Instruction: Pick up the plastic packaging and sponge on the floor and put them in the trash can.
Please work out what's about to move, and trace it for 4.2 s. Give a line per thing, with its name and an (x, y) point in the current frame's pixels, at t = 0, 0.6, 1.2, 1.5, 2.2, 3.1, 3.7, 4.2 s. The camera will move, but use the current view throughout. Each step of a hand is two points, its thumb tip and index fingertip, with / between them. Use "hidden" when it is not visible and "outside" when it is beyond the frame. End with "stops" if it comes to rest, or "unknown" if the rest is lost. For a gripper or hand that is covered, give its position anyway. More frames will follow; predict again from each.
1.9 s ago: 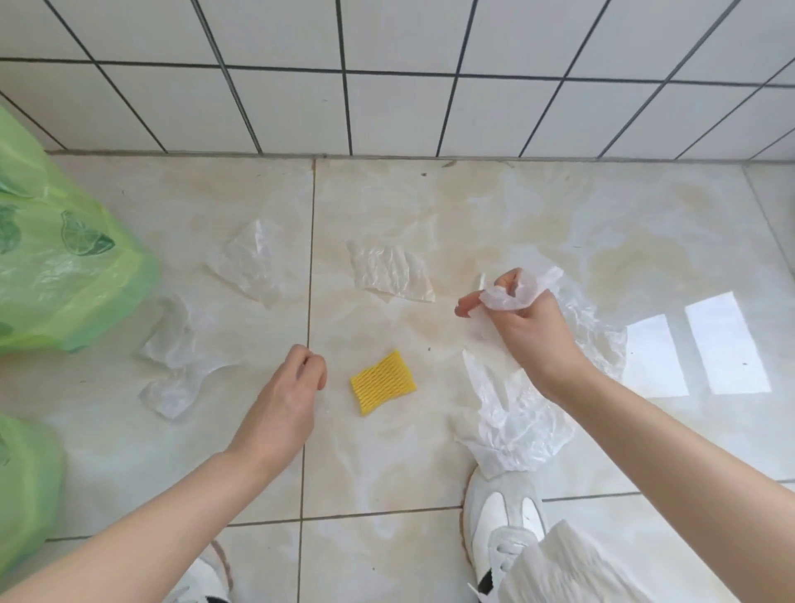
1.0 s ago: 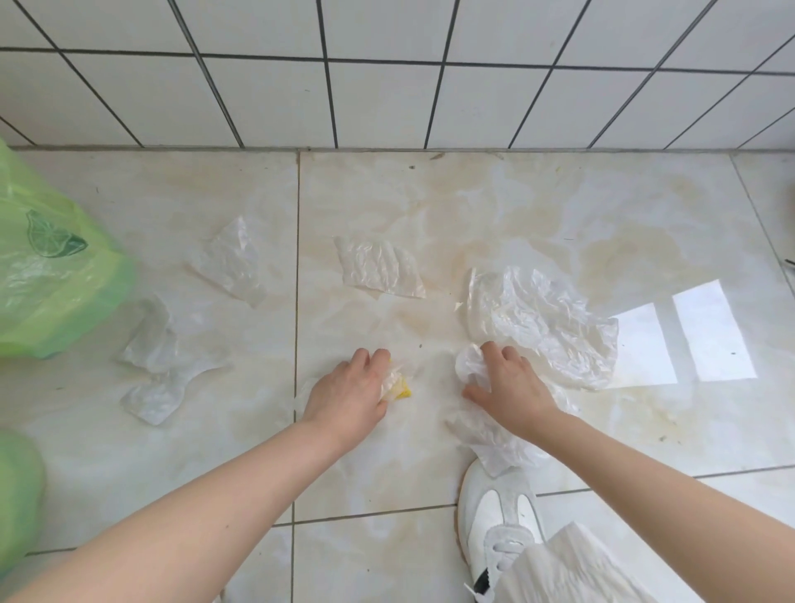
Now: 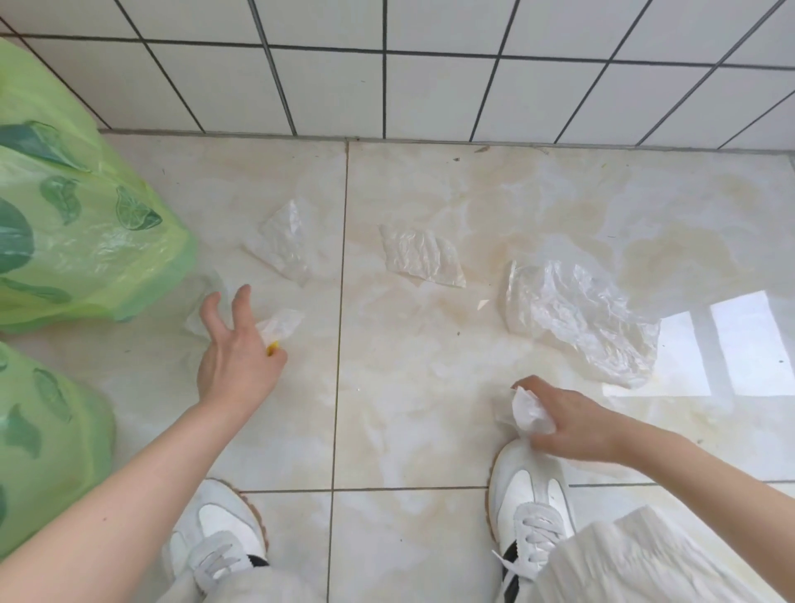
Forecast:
yellow sponge: (271, 348) (296, 373) hidden hidden (309, 341) (332, 320) (332, 335) (344, 308)
small white plastic wad: (529, 410) (456, 364) hidden hidden hidden hidden hidden hidden
crumpled white plastic bag: (522, 416) (456, 370) (450, 395) (444, 375) (457, 338) (504, 310) (476, 310) (444, 242)
large clear plastic bag: (579, 316) (579, 316) (579, 316) (579, 316) (579, 316) (598, 313) (568, 342) (506, 321)
twisted clear plastic film: (205, 313) (257, 322) (269, 307) (247, 309) (315, 316) hidden hidden hidden
clear triangular plastic wrapper: (282, 241) (282, 241) (282, 241) (282, 241) (282, 241) (282, 241) (289, 292) (357, 285)
left hand: (274, 350)/(247, 291) (291, 386)/(285, 331) (280, 360)/(280, 323) (278, 370)/(279, 329) (290, 345)/(304, 312) (300, 336)/(312, 310) (322, 339)/(325, 291) (333, 311)/(335, 292)
right hand: (536, 434)/(516, 393) (457, 374)/(438, 351) (454, 430)/(454, 369) (478, 424)/(465, 374) (489, 343)/(458, 324) (511, 336)/(518, 299) (507, 333)/(497, 311) (463, 263)/(455, 233)

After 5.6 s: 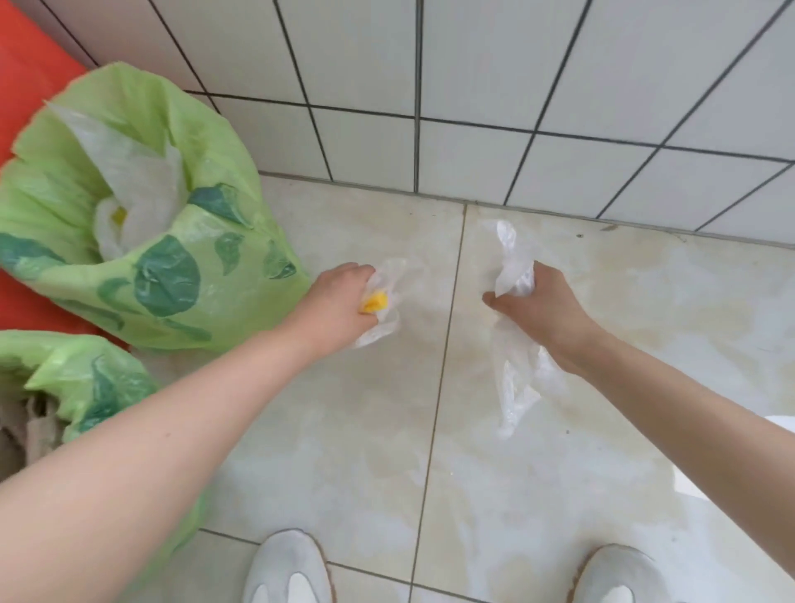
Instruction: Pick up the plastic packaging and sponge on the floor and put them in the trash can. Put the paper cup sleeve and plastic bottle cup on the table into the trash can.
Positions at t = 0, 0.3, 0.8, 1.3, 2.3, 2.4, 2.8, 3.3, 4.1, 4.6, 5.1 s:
yellow sponge: (374, 302) (255, 214) outside (104, 204) hidden hidden hidden hidden hidden hidden hidden
crumpled white plastic bag: (513, 271) (394, 169) outside (105, 172) (136, 215) stops
large clear plastic bag: (519, 373) (392, 302) outside hidden hidden hidden hidden hidden hidden hidden hidden
clear triangular plastic wrapper: (388, 296) (251, 204) outside outside hidden hidden hidden hidden hidden hidden hidden
left hand: (370, 313)/(364, 296) (272, 233)/(253, 230) outside (116, 219)/(92, 164) outside unknown
right hand: (485, 294)/(493, 288) (366, 217)/(369, 208) outside (108, 164)/(110, 133) outside outside unknown

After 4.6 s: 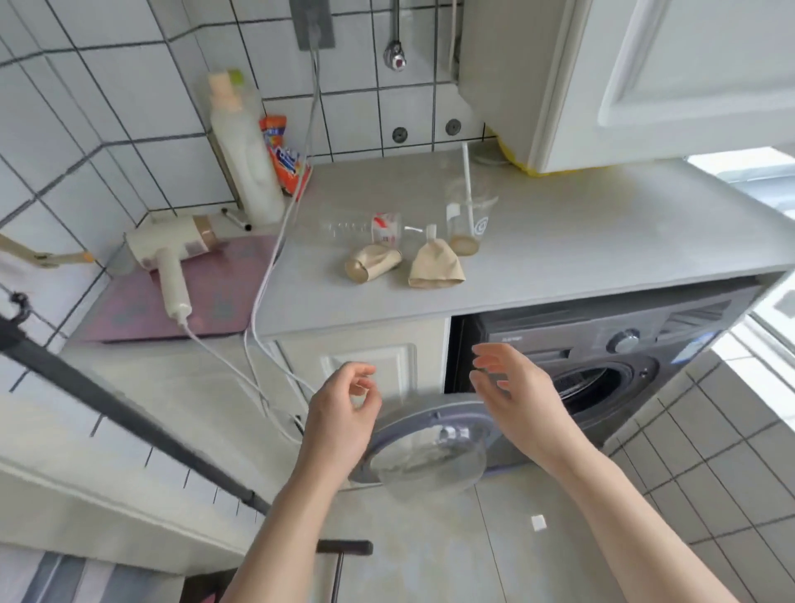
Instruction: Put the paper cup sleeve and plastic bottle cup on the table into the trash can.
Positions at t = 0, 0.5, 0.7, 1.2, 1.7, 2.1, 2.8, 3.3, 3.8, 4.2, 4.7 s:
rolled crushed brown paper cup: (373, 262) (378, 256) (383, 263) (399, 269) (574, 417) outside outside outside outside stops
flattened brown paper cup: (436, 265) (436, 265) (432, 263) (450, 281) (633, 511) outside outside outside outside stops
left hand: (374, 388)/(377, 373) (371, 263)/(369, 247) (382, 276)/(379, 251) (396, 278)/(398, 254) (575, 429)/(577, 412) outside outside outside outside outside outside
right hand: (475, 372)/(473, 347) (439, 246)/(468, 242) (430, 250)/(463, 248) (450, 273)/(469, 259) (655, 528)/(674, 493) outside outside outside outside outside outside

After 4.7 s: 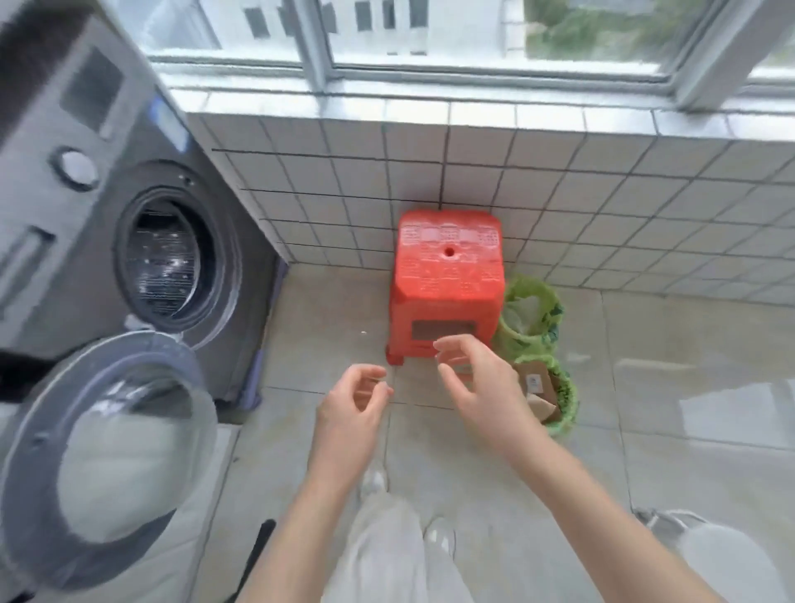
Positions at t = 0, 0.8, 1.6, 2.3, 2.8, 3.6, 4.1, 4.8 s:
plastic bottle with red label: outside outside outside outside outside (515, 319) (585, 279) (525, 273)
clear plastic cup with straw: outside outside outside outside outside (767, 367) (703, 310) (572, 288)
left hand: (384, 385)/(389, 378) outside outside outside outside (546, 325)/(499, 255) (608, 287)/(576, 262) (539, 278)/(519, 269)
right hand: (444, 366)/(434, 348) outside outside outside outside (686, 394)/outside (675, 320)/(724, 300) (558, 293)/(591, 283)

